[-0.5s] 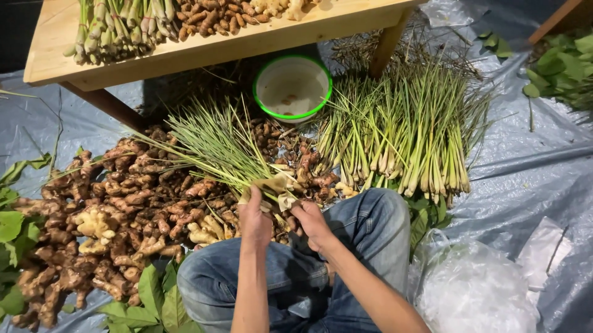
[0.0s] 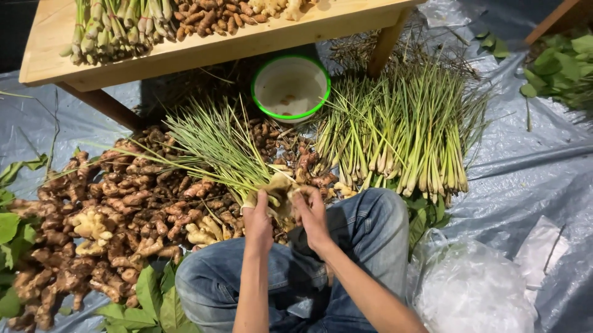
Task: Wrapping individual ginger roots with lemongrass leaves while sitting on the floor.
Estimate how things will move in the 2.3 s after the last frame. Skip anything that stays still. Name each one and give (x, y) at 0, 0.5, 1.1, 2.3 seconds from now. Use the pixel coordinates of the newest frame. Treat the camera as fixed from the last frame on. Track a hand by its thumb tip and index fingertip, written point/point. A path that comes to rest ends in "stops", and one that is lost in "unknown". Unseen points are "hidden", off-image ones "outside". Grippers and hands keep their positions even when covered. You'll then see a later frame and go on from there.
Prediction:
right hand: (296, 192)/(297, 191) (312, 185)/(311, 180) (278, 210)/(278, 207) (276, 220)/(271, 209)

